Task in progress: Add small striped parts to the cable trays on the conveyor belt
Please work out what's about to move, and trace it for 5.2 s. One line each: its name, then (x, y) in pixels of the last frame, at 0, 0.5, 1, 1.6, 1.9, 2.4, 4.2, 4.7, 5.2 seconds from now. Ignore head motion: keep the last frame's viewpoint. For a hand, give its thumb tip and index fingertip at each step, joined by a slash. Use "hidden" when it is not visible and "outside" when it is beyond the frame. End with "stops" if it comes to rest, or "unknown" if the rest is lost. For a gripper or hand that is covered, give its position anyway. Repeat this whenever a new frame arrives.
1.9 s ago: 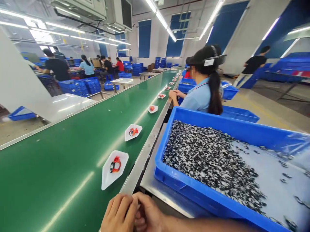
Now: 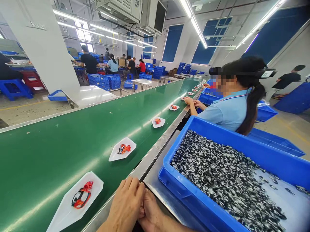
left hand: (139, 189)/(142, 189) (140, 193)/(143, 193) (143, 195)/(142, 191) (143, 194)/(143, 198) (141, 190)/(141, 192) (132, 163)/(134, 158) (135, 195)/(140, 190) unknown
right hand: (136, 186)/(140, 197) (139, 180)/(139, 192) (140, 179)/(135, 187) (141, 177)/(135, 187) (139, 180)/(135, 185) (138, 179)/(136, 191) unknown

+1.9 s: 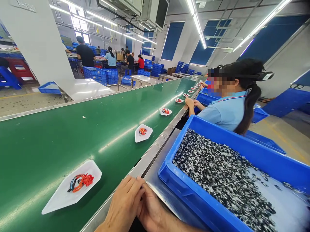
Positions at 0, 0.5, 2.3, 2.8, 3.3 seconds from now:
left hand: (143, 188)/(143, 191) (133, 161)/(135, 156) (136, 193)/(140, 189) unknown

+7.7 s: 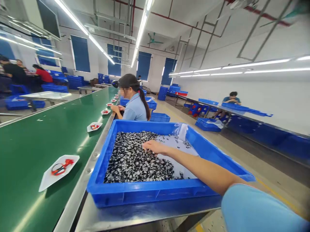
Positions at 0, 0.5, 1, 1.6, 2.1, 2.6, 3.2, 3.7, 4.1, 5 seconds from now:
handful of small striped parts: hidden (151, 144) hidden hidden hidden hidden hidden hidden hidden outside
right hand: (146, 140)/(145, 143) (144, 139)/(144, 142) (144, 135)/(149, 143) outside outside outside outside unknown

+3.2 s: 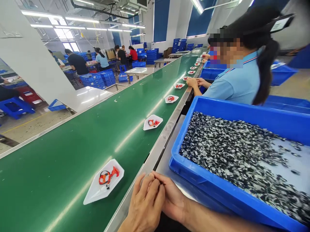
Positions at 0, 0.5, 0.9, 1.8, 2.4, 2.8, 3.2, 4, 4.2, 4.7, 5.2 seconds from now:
handful of small striped parts: hidden hidden hidden (162, 193) hidden hidden hidden hidden hidden (158, 186) (158, 186)
small black-and-white striped part: hidden hidden hidden (135, 150) (93, 200) (93, 200) (93, 200) (93, 200) (93, 200) hidden hidden
small black-and-white striped part: hidden hidden hidden hidden hidden hidden hidden (157, 184) (157, 183) (148, 163) (141, 147)
left hand: (159, 198)/(166, 187) (162, 194)/(167, 189) (161, 195)/(166, 187) (133, 149)/(131, 151) (158, 183)/(158, 179) (154, 183)/(158, 182) (159, 193)/(161, 181) (160, 189)/(156, 191) (158, 188)/(158, 187) (145, 174)/(149, 172) (137, 148)/(138, 150)

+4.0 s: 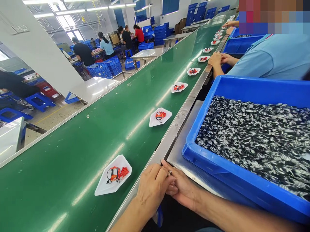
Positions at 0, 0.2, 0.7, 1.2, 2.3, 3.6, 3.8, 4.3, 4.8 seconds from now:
small black-and-white striped part: (170, 173) (170, 173) (159, 152) (151, 136) (119, 191) (119, 191) (119, 191) hidden hidden
left hand: (173, 177)/(168, 179) (170, 176)/(170, 175) (157, 163)/(160, 161) (147, 137)/(148, 139) (171, 180)/(176, 177) (167, 174)/(168, 174) (161, 168)/(162, 173) (156, 163)/(156, 168) (162, 172)/(161, 173)

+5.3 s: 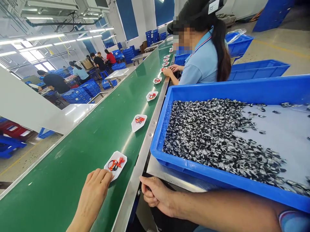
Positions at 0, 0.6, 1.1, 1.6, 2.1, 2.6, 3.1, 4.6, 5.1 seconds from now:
left hand: (110, 178)/(111, 178) (154, 191)/(154, 185) (150, 190)/(155, 186) (149, 189)/(154, 182) (150, 189)/(152, 186) (121, 176)/(120, 175) (124, 186)/(125, 185) (123, 163)/(124, 162) (127, 164)/(128, 165)
right hand: (141, 177)/(146, 191) (142, 176)/(141, 182) (142, 177)/(138, 182) (142, 176)/(138, 181) (141, 178)/(136, 182) (141, 179)/(142, 185) stops

